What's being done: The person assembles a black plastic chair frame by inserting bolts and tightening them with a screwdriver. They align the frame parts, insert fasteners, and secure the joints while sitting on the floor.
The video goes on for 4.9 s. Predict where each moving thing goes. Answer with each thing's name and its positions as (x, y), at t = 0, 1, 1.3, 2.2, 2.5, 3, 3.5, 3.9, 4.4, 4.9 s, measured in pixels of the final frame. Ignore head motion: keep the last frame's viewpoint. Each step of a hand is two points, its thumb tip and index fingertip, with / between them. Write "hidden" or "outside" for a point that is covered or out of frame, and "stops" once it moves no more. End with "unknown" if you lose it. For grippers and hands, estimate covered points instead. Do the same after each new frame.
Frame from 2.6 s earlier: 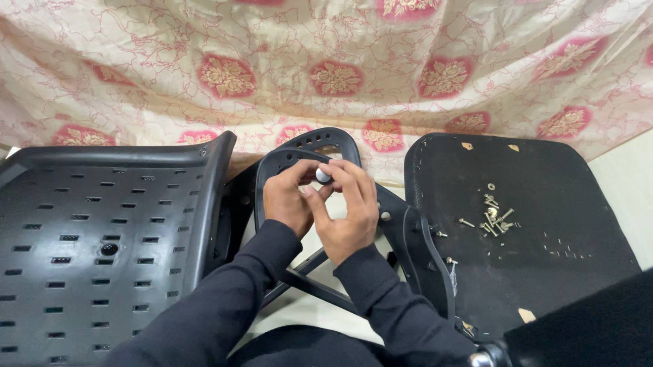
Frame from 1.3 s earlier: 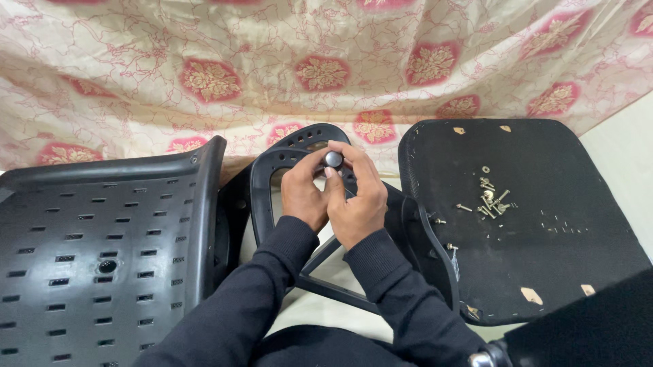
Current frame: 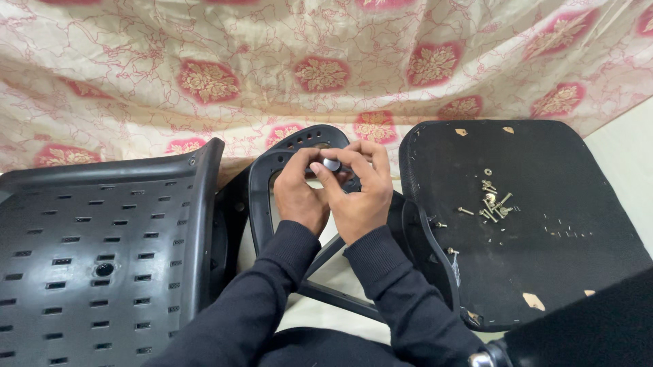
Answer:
red and black screwdriver with silver cap: (331, 165) (337, 166) (330, 162) (321, 165) (317, 162) (321, 165) (324, 164) (328, 157) stops
left hand: (340, 169)/(321, 153) (345, 172)/(329, 152) (341, 170)/(326, 150) (327, 174)/(321, 172) (332, 176)/(325, 179) (334, 174)/(325, 180) (331, 170)/(326, 171) (325, 174)/(325, 166) (329, 168)/(322, 171) (333, 174)/(323, 173)
right hand: (317, 167)/(329, 150) (325, 170)/(336, 149) (321, 171)/(333, 144) (315, 174)/(318, 147) (316, 171)/(313, 145) (312, 169)/(310, 152) (313, 165)/(325, 155) (327, 157)/(328, 141) (312, 164)/(319, 146) (322, 163)/(326, 142)

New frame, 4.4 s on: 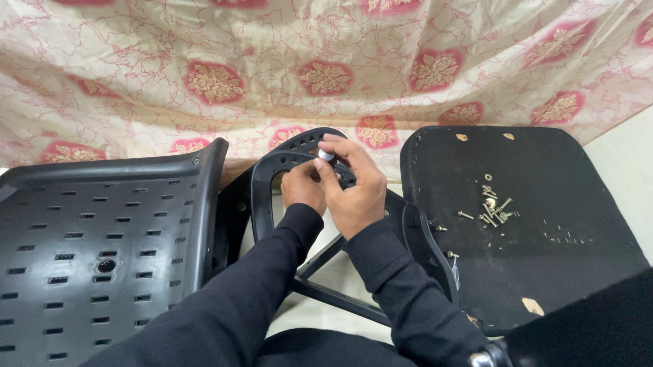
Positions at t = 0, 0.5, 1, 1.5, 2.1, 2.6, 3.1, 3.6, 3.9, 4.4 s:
red and black screwdriver with silver cap: (328, 157) (330, 155) (325, 158) (327, 161) (328, 156) (322, 157) (327, 153) (330, 150) (326, 153) (314, 162)

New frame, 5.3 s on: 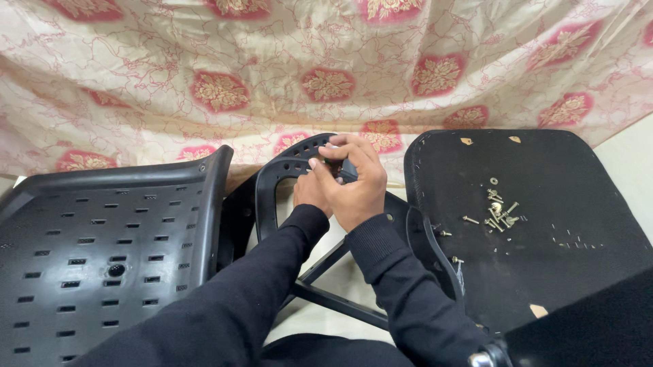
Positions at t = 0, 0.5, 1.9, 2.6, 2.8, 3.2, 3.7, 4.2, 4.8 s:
red and black screwdriver with silver cap: (330, 155) (341, 154) (337, 158) (346, 154) (346, 157) (341, 159) (329, 159) (323, 157) (328, 159)
left hand: (340, 178)/(332, 178) (334, 180)/(332, 178) (348, 176)/(330, 177) (347, 176)/(333, 176) (343, 173)/(332, 175) (334, 175)/(332, 179) (338, 175)/(330, 180) (332, 168)/(321, 152) (332, 170)/(327, 157)
right hand: (319, 164)/(326, 155) (331, 153)/(339, 141) (323, 165)/(335, 142) (325, 165)/(352, 122) (331, 160)/(344, 124) (325, 161)/(334, 139) (317, 160)/(329, 145) (323, 158)/(322, 137) (317, 168)/(337, 135)

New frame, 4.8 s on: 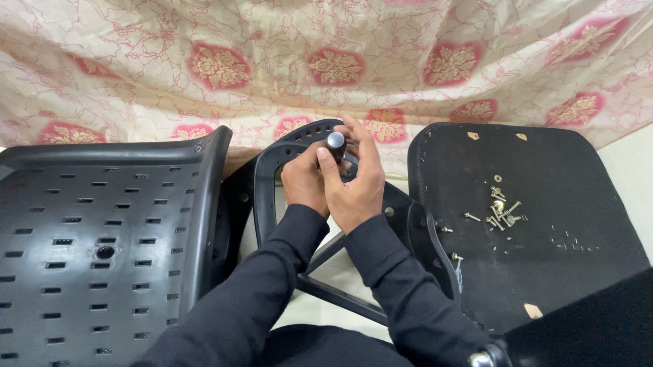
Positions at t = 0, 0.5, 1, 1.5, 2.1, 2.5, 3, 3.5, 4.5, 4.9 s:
red and black screwdriver with silver cap: (335, 146) (320, 149) (326, 143) (335, 154) (330, 160) (332, 160) (331, 168) (338, 176) (329, 179) (324, 178)
left hand: (337, 158)/(332, 144) (344, 152)/(324, 150) (345, 156)/(329, 145) (355, 165)/(335, 150) (352, 165)/(340, 148) (348, 168)/(342, 146) (349, 174)/(343, 153) (355, 175)/(345, 154) (346, 170)/(338, 140) (344, 162)/(334, 146)
right hand: (323, 155)/(347, 121) (333, 171)/(340, 151) (338, 168)/(341, 164) (338, 173)/(345, 169) (340, 170)/(345, 167) (338, 176)/(340, 169) (340, 180)/(341, 172) (344, 177)/(343, 170) (334, 180)/(334, 169) (336, 176)/(344, 168)

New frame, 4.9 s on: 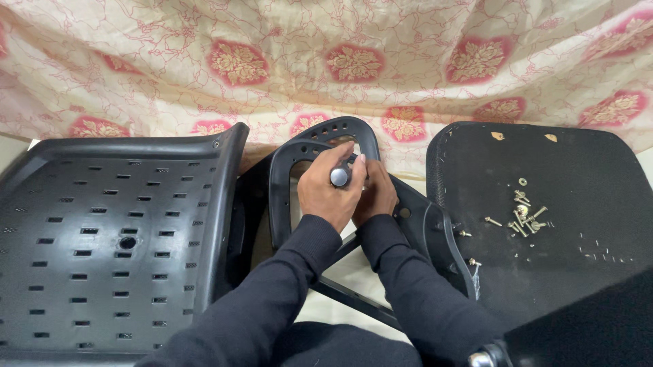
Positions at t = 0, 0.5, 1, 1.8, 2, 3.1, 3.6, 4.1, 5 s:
red and black screwdriver with silver cap: (340, 177) (341, 170) (349, 155) (348, 164) (350, 167) (349, 166) (351, 163) (348, 166) (345, 178)
left hand: (361, 161)/(351, 145) (359, 169)/(344, 133) (362, 167)/(341, 128) (367, 168)/(354, 149) stops

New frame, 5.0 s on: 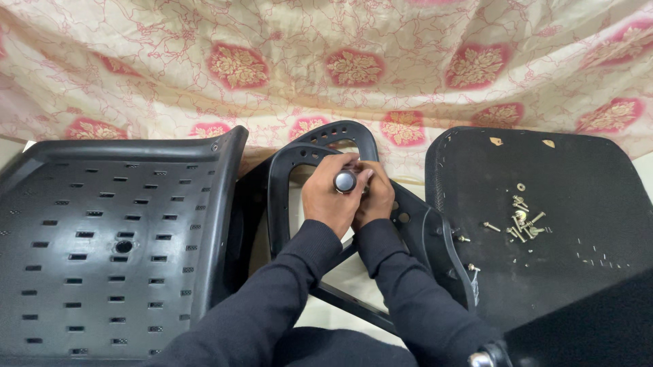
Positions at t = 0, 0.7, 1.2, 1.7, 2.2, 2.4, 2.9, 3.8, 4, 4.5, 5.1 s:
red and black screwdriver with silver cap: (345, 181) (351, 169) (353, 171) (355, 171) (356, 172) (357, 173) (379, 199) (406, 218) (407, 218) (411, 213) (420, 196)
left hand: (370, 174)/(356, 157) (369, 172)/(354, 157) (370, 174)/(356, 158) (372, 174)/(358, 159) (373, 176)/(359, 160) (374, 176)/(360, 161) (376, 201)/(364, 169) (349, 178)/(348, 181) (342, 177)/(343, 173) (351, 185)/(349, 173) (353, 183)/(352, 180)
right hand: (350, 177)/(358, 165) (350, 176)/(356, 169) (354, 181)/(357, 178) (353, 179)/(358, 176) (352, 181)/(356, 181) (352, 182)/(356, 180) (358, 185)/(361, 180) (373, 197)/(376, 192) (372, 197)/(375, 191) (374, 194)/(377, 190) (382, 189)/(380, 188)

